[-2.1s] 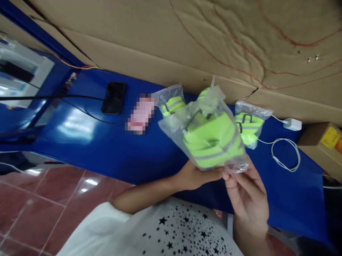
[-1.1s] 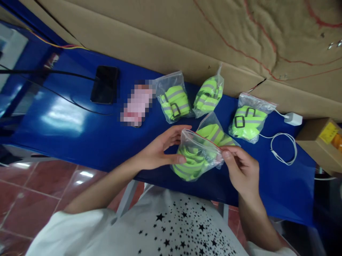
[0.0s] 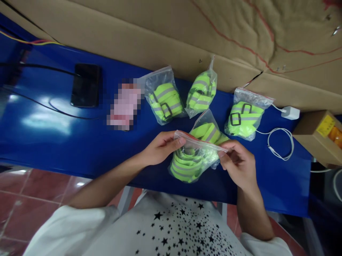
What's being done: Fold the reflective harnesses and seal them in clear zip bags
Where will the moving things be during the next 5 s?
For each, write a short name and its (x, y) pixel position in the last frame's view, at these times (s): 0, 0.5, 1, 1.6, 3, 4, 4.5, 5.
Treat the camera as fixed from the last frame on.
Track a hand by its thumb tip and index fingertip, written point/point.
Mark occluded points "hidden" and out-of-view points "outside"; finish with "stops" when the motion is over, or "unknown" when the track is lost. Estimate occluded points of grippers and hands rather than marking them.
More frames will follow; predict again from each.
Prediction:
neon reflective harness: (189, 162) (192, 163) (195, 166) (197, 169) (202, 172) (201, 177) (280, 163) (283, 130)
clear zip bag: (194, 156) (197, 156) (199, 158) (201, 162) (207, 169) (208, 176) (298, 152) (286, 125)
clear zip bag: (208, 129) (208, 129) (208, 129) (208, 129) (208, 129) (208, 129) (208, 129) (209, 143)
left hand: (187, 140)/(194, 142) (196, 142)/(202, 145) (202, 147)/(208, 150) (207, 155)/(218, 156) (210, 163)/(219, 160) (200, 178)/(209, 167) (193, 137)/(192, 129) (188, 133)/(188, 133)
right hand: (218, 152)/(220, 153) (221, 155)/(224, 158) (220, 157)/(222, 159) (218, 161)/(220, 160) (218, 169)/(217, 162) (221, 196)/(224, 172) (309, 163)/(329, 148) (299, 136)/(289, 123)

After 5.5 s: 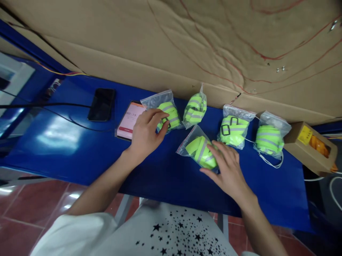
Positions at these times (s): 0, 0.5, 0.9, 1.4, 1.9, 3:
clear zip bag: (198, 149) (198, 151) (200, 157) (200, 156) (200, 156) (203, 155)
left hand: (167, 122)/(169, 118) (186, 146)/(186, 148) (191, 162)/(189, 161) (193, 161)/(192, 162) (192, 162)/(190, 164) (184, 154)/(180, 154)
right hand: (206, 166)/(208, 146) (207, 166)/(203, 152) (188, 174)/(196, 171) (192, 167)/(192, 169) (193, 166)/(194, 174) (226, 159)/(224, 159)

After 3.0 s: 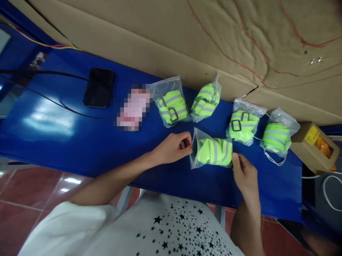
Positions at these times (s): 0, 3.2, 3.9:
neon reflective harness: (215, 151) (227, 107) (227, 107)
clear zip bag: (211, 150) (250, 170) (250, 170)
neon reflective harness: (172, 107) (170, 151) (177, 144)
clear zip bag: (170, 102) (172, 150) (183, 149)
left hand: (192, 149)/(188, 148) (151, 142)/(162, 144) (190, 170)/(188, 165)
right hand: (234, 155)/(230, 155) (207, 175)/(208, 158) (196, 167)/(195, 169)

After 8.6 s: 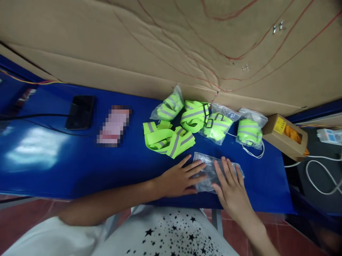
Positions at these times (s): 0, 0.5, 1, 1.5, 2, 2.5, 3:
clear zip bag: (216, 173) (213, 174) (214, 175) (214, 175) (230, 184) (251, 183) (251, 183)
clear zip bag: (220, 173) (218, 173) (246, 175) (242, 185) (230, 180) (250, 182) (250, 182)
neon reflective harness: (217, 126) (217, 126) (220, 123) (213, 170) (161, 187) (175, 183) (163, 189)
clear zip bag: (220, 122) (220, 122) (222, 118) (219, 170) (167, 185) (179, 183) (161, 204)
left hand: (198, 192)/(207, 177) (191, 180)/(203, 170) (219, 140)/(229, 128) (187, 168)/(202, 157) (150, 171)/(156, 169) (162, 168)/(170, 163) (179, 217)/(173, 215)
right hand: (211, 182)/(214, 163) (229, 174)/(234, 163) (262, 183)/(269, 178) (248, 178)/(246, 169) (231, 175)/(236, 161) (216, 184)/(211, 177) (176, 204)/(175, 205)

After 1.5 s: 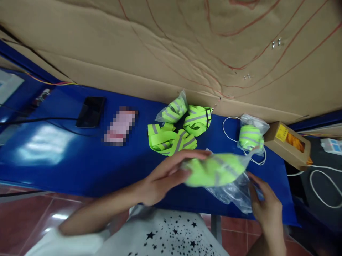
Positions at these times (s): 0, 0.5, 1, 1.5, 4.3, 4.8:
clear zip bag: (224, 188) (229, 189) (253, 190) stops
neon reflective harness: (171, 140) (171, 140) (171, 140) (171, 140) (171, 140) (180, 154)
clear zip bag: (243, 192) (231, 187) (253, 188) stops
neon reflective harness: (214, 171) (161, 188) (176, 185) (165, 188) (177, 128) (174, 134)
clear zip bag: (220, 169) (169, 185) (182, 184) (170, 198) (251, 186) (251, 186)
left hand: (190, 169)/(204, 158) (152, 172)/(158, 170) (164, 169)/(171, 165) (179, 218)/(173, 216) (174, 152)/(177, 131) (169, 166)/(173, 144)
right hand: (249, 185)/(248, 175) (232, 181)/(238, 167) (216, 188)/(212, 181) (177, 204)/(175, 205) (257, 183)/(273, 173) (245, 140)/(262, 128)

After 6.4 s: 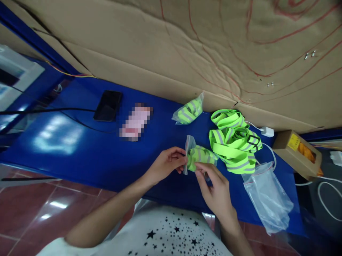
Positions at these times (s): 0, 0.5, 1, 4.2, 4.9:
neon reflective harness: (201, 159) (205, 161) (204, 160) (258, 121) (248, 124)
clear zip bag: (198, 156) (200, 161) (199, 162) (284, 190) (281, 185)
left hand: (190, 158)/(188, 156) (196, 172)/(196, 173) (195, 172)/(192, 169) (261, 132)/(273, 115) (187, 120)/(185, 102)
right hand: (199, 174)/(194, 167) (196, 168)/(196, 168) (195, 164)/(195, 170) (297, 206)/(307, 203) (266, 184)/(279, 176)

